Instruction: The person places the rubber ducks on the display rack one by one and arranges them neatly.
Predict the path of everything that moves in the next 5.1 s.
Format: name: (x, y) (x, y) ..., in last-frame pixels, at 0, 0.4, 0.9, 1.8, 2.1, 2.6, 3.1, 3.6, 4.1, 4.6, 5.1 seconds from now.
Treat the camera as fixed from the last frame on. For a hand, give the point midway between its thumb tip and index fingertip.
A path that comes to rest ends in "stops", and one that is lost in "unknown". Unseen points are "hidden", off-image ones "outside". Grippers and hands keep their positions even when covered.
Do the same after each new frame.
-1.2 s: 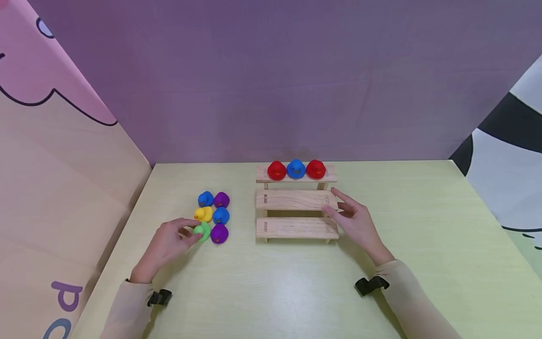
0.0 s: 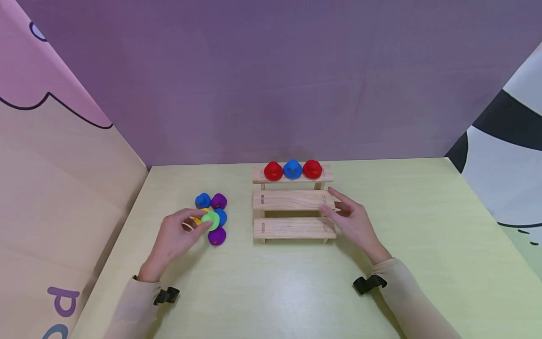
green rubber duck: (211, 220) (222, 215) (236, 211) (263, 207) (273, 206) (284, 200) (300, 199) (312, 197) stops
left hand: (223, 218) (234, 213) (247, 209) (272, 207) (282, 205) (294, 200) (310, 198) (322, 195) stops

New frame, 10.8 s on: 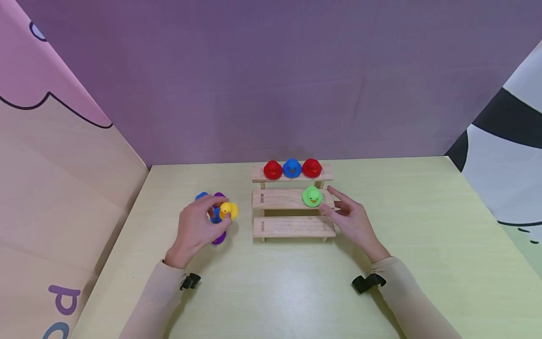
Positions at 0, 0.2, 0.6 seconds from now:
yellow rubber duck: (229, 211) (235, 209) (245, 206)
left hand: (241, 208) (248, 206) (258, 203)

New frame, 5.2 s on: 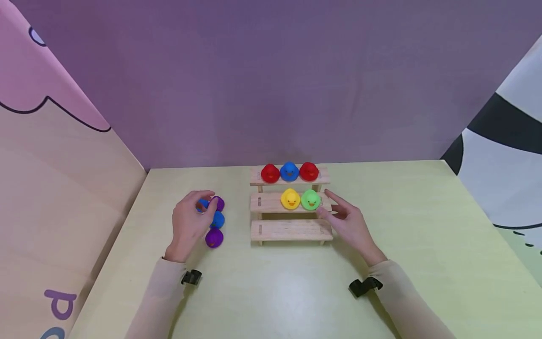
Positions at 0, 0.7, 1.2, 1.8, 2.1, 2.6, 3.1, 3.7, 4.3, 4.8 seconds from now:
blue rubber duck: (202, 203) (201, 203) (201, 205) (200, 204) (204, 201) (222, 198) (242, 199) (253, 200) (260, 200) (268, 200)
left hand: (229, 196) (215, 201) (213, 204) (214, 202) (218, 199) (235, 197) (255, 199) (267, 199) (274, 198) (282, 199)

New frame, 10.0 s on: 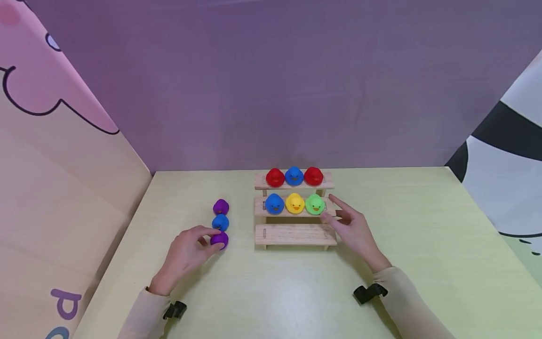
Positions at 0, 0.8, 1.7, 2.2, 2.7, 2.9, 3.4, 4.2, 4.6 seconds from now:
purple rubber duck: (219, 240) (233, 237) (263, 234) (285, 233) (296, 233) (302, 234) (312, 233) stops
left hand: (234, 238) (248, 236) (276, 232) (297, 232) (310, 231) (315, 232) (324, 231) stops

